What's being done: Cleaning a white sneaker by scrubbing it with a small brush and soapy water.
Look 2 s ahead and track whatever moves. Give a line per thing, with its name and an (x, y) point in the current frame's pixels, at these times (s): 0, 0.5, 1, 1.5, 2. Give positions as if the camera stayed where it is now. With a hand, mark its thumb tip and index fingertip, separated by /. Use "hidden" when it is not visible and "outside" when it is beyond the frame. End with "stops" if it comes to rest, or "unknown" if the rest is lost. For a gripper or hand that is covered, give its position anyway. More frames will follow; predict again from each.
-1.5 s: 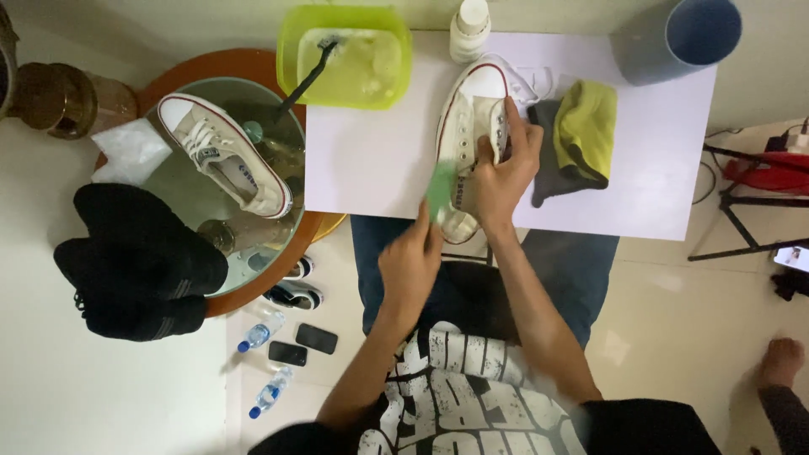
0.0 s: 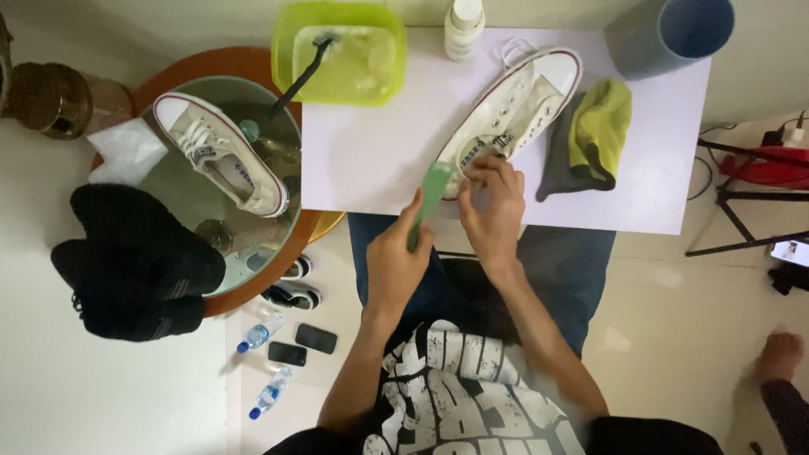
small green scrub brush: (430, 198) (442, 200) (429, 199) (426, 179) (467, 143)
left hand: (421, 229)/(421, 192) (432, 232)/(440, 200) (410, 225)/(423, 198) (415, 202)/(423, 167) (450, 176)/(463, 138)

